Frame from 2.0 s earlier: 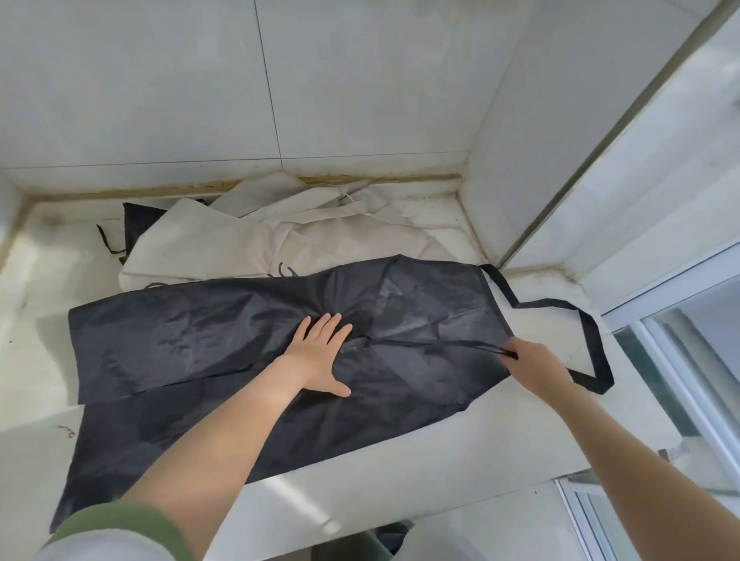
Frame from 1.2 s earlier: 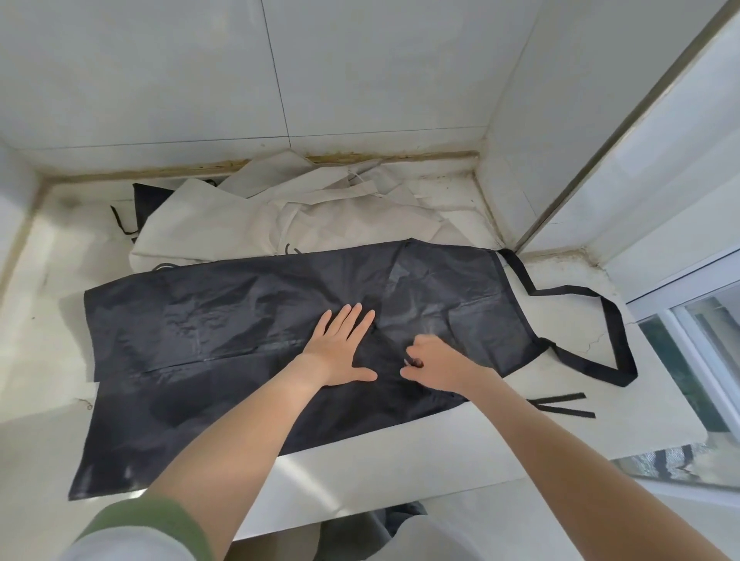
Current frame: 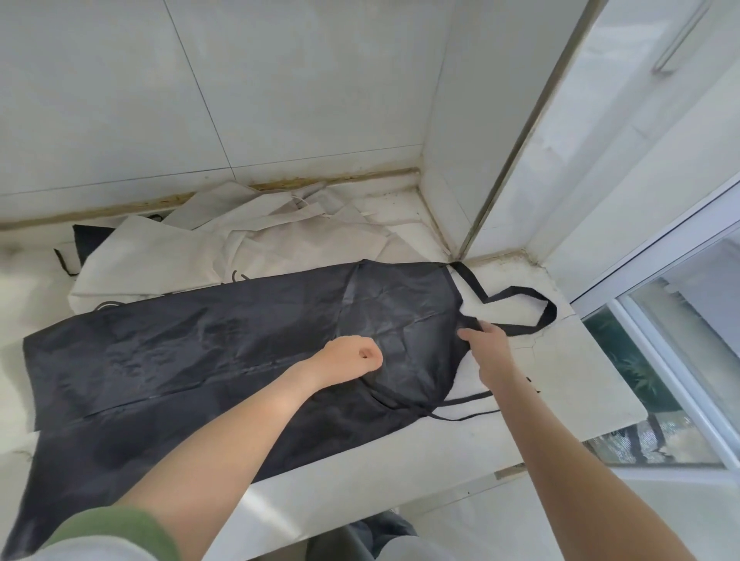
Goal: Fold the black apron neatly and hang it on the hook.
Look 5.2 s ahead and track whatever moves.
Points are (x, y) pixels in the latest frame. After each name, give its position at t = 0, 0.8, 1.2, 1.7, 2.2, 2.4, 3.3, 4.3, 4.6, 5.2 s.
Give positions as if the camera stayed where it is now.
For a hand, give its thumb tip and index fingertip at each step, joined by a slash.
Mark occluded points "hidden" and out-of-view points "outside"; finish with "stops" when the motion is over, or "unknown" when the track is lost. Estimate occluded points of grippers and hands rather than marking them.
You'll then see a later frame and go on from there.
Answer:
black apron with gold print: (272, 364) (238, 383) (240, 383) (225, 383) (243, 389) (240, 390) (236, 388) (254, 378) (252, 374) (255, 418)
left hand: (380, 358)/(384, 364) (357, 352)/(357, 348) (352, 326)/(358, 329) (326, 294)/(327, 321) (198, 340)/(196, 328) (194, 341)/(190, 308) (283, 344)/(294, 343) (215, 288)/(217, 283) (204, 291)/(194, 284) (142, 395)/(149, 387)
right hand: (461, 333)/(463, 323) (451, 348)/(475, 315) (467, 356)/(474, 348) (311, 352)/(301, 352) (319, 345)/(314, 340) (342, 335)/(339, 313) (375, 323)/(378, 291) (297, 279)/(308, 271) (301, 303)/(297, 274) (330, 368)/(280, 343)

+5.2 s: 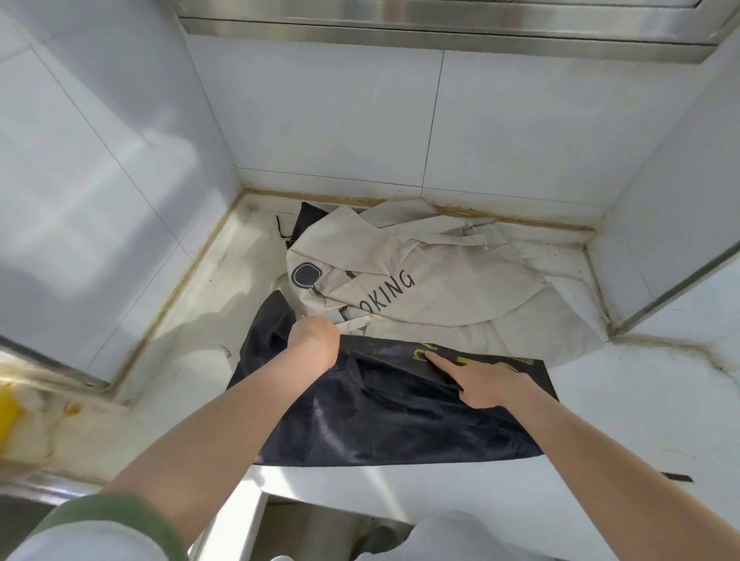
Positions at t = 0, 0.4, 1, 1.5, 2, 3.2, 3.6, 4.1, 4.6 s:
black apron with gold print: (387, 399) (392, 408) (407, 384) (416, 403) (454, 405) (430, 404) (432, 403) (423, 415) (421, 420)
left hand: (317, 342)/(319, 339) (285, 358)/(293, 344) (313, 355)/(313, 314) (267, 346)/(268, 334) (325, 372)/(320, 366) (357, 402)/(344, 378) (348, 392)/(363, 378) (319, 396)/(319, 402) (384, 381)/(379, 363)
right hand: (464, 384)/(427, 344) (467, 397)/(455, 359) (451, 381)/(448, 325) (406, 348)/(387, 335) (447, 346)/(431, 337) (411, 352)/(425, 343) (430, 409)/(438, 389) (433, 420)/(451, 429) (459, 401)/(470, 362)

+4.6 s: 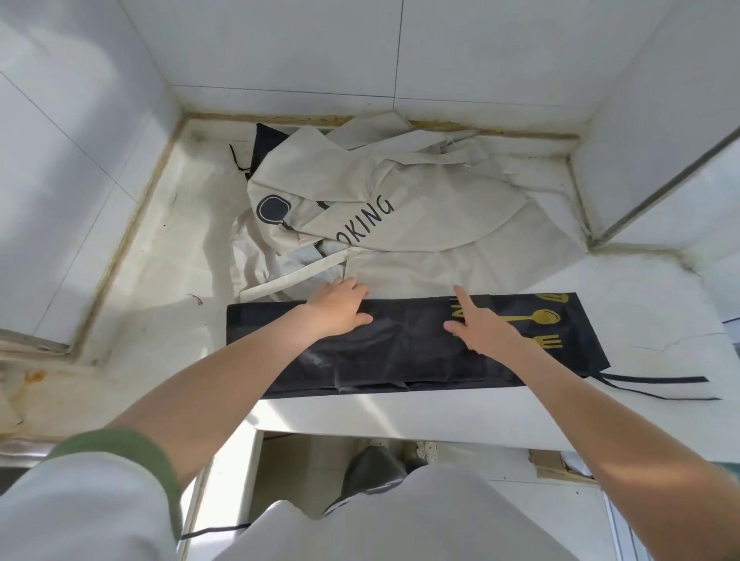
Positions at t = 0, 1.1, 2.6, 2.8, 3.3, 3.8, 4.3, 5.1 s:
black apron with gold print: (410, 345) (411, 322) (424, 312) (420, 313) (426, 317) (414, 320) (432, 314) (416, 312)
left hand: (371, 311)/(365, 294) (360, 363)/(396, 302) (485, 354)/(503, 315) (488, 333)/(499, 310) (479, 359)/(506, 343) (492, 338)/(512, 305) (488, 344)/(498, 312) (487, 347)/(493, 309)
right hand: (447, 323)/(457, 285) (411, 363)/(413, 358) (517, 352)/(532, 352) (527, 355)/(533, 347) (532, 344)/(526, 338) (594, 359)/(600, 370) (598, 312)/(603, 309) (594, 336)/(589, 340)

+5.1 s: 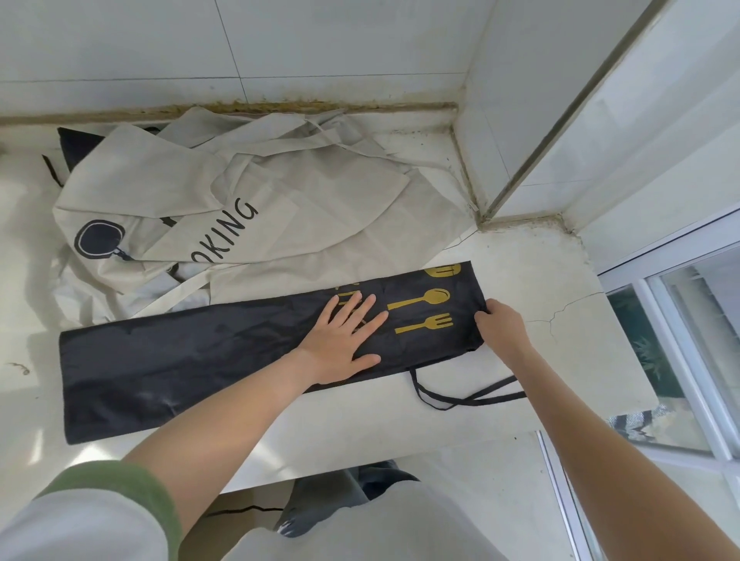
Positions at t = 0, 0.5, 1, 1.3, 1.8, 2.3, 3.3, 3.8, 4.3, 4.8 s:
black apron with gold print: (280, 344) (298, 345) (298, 345) (298, 345) (298, 345) (289, 353) (318, 342) (330, 340) (336, 335) (336, 339)
left hand: (379, 354)/(384, 309) (355, 335)/(354, 305) (311, 335)/(314, 302) (277, 341)/(277, 311) (164, 352)/(136, 333) (143, 357)/(139, 360) (196, 362)/(189, 321) (211, 356)/(202, 316) (226, 357)/(222, 325) (187, 335)/(188, 349)
right hand: (486, 318)/(482, 323) (410, 325)/(406, 303) (415, 323)/(412, 302) (426, 326)/(422, 299) (236, 365)/(208, 334) (198, 370)/(174, 343) (213, 331)/(230, 330) (244, 356)/(237, 364) (239, 358)/(248, 360) (244, 355)/(241, 340)

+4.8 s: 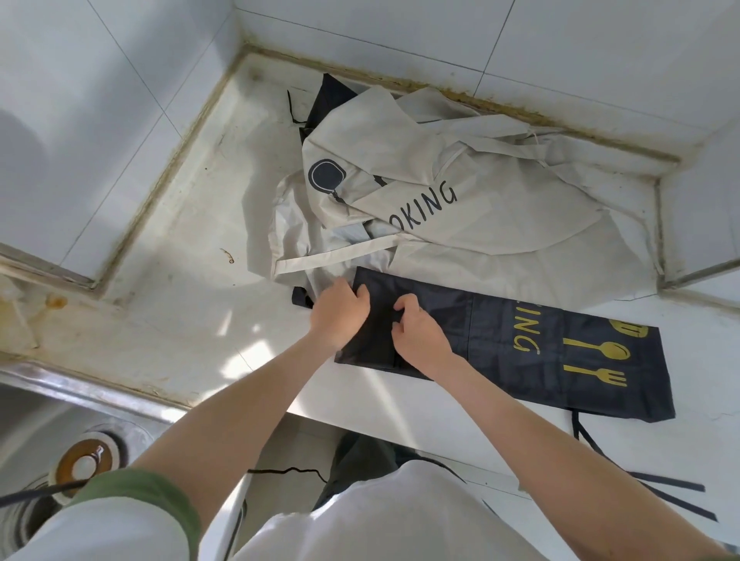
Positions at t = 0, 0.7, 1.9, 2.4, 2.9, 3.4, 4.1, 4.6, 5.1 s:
black apron with gold print: (503, 344) (529, 349) (534, 347) (534, 339) (537, 342) (544, 349) (523, 348) (522, 340) (503, 341)
left hand: (360, 283)/(350, 295) (418, 303)/(399, 282) (440, 303)/(447, 308) (447, 304)/(456, 312) (441, 315)/(444, 322) (475, 304)/(472, 286) (466, 305)/(463, 304) (454, 298)/(454, 278) (474, 310)/(454, 296)
right hand: (397, 320)/(397, 306) (408, 291)/(396, 291) (432, 331)/(422, 313) (444, 322)/(433, 312) (444, 318)/(446, 324) (457, 305)/(445, 300) (487, 307)/(471, 308) (470, 318)/(482, 303) (485, 294)/(467, 292)

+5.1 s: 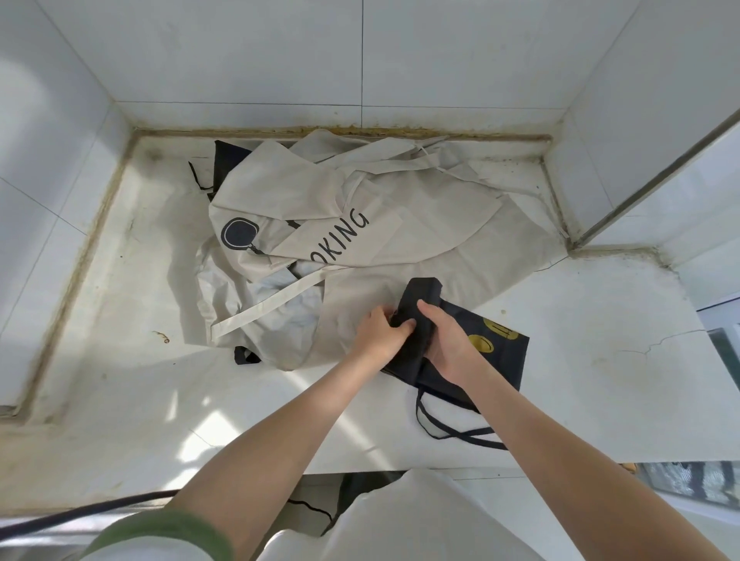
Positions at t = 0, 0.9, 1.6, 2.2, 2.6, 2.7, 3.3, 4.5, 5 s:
black apron with gold print: (445, 341) (462, 337) (437, 292) (448, 291) (437, 301) (438, 304) (447, 304) (421, 297) (418, 301)
left hand: (412, 320)/(393, 311) (445, 304)/(436, 319) (421, 292)/(432, 294) (425, 288)/(438, 294) (416, 303)/(417, 300) (416, 302)/(419, 301) (436, 301)/(428, 301) (411, 274)/(431, 290) (414, 281)/(429, 293)
right hand: (415, 303)/(402, 305) (444, 310)/(444, 327) (469, 320)/(462, 323) (442, 331)/(433, 346) (464, 320)/(456, 326) (448, 315)/(435, 303) (448, 305)/(434, 300) (458, 282)/(429, 286) (449, 300)/(429, 284)

